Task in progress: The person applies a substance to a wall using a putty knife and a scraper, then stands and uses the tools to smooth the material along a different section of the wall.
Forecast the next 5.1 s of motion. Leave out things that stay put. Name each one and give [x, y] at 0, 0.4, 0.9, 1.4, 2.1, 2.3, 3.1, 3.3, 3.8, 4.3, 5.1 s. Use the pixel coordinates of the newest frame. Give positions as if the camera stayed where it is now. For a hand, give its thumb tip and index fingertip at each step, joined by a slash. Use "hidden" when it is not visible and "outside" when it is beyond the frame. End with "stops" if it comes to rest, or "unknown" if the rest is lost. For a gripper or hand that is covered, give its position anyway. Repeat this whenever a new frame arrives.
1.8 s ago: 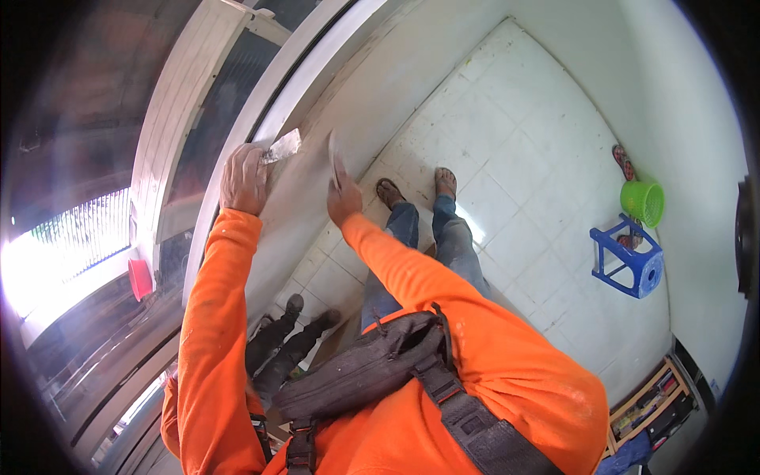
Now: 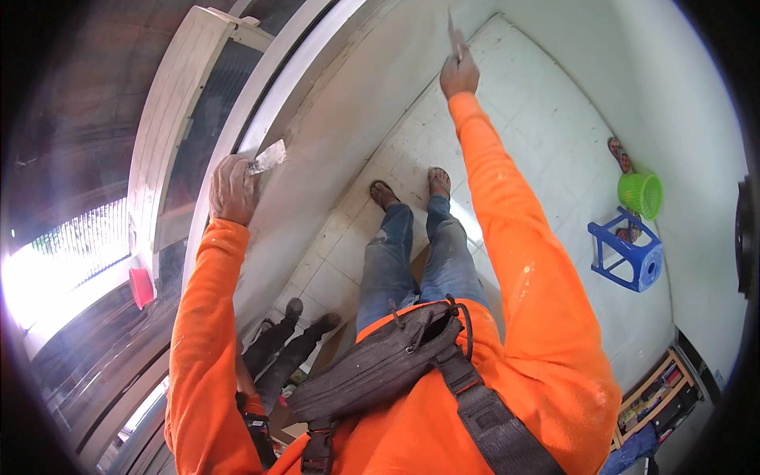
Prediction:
narrow metal putty knife: [268, 158] [268, 157] [274, 158] [274, 154] [277, 157] [278, 157] [286, 156] [290, 146] [290, 150] [290, 155] [273, 164]
wide flat scraper: [454, 36] [338, 147] [462, 1] [316, 200] [391, 104] [326, 201] [370, 180] [361, 209] [417, 174] [407, 125] [430, 88]
right hand: [452, 61]/[458, 37] [358, 173]/[345, 147] [467, 20]/[467, 3] [337, 212]/[322, 194] [389, 117]/[389, 99] [344, 208]/[341, 190] [363, 187]/[367, 182] [366, 225]/[362, 221] [434, 183]/[427, 178] [397, 130]/[403, 126] [420, 96]/[428, 78]

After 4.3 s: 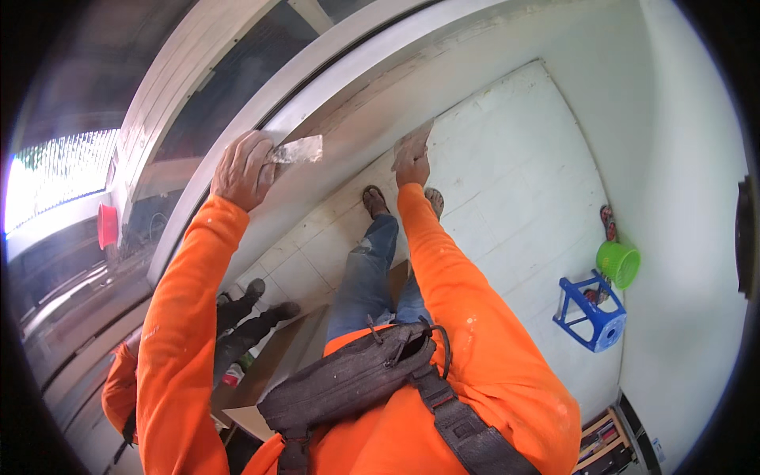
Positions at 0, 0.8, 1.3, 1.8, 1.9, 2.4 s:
narrow metal putty knife: [297, 151] [277, 157] [271, 158] [267, 160] [293, 152] [291, 140]
wide flat scraper: [413, 144] [448, 114] [389, 158] [342, 206] [378, 183] [473, 100]
left hand: [264, 165]/[264, 144] [258, 169]/[256, 146] [250, 170]/[249, 148] [246, 172]/[246, 151] [272, 160]/[272, 138] [261, 157]/[260, 137]
right hand: [403, 147]/[409, 144] [436, 120]/[449, 105] [378, 167]/[387, 156] [338, 209]/[345, 203] [386, 188]/[393, 183] [496, 111]/[485, 102]

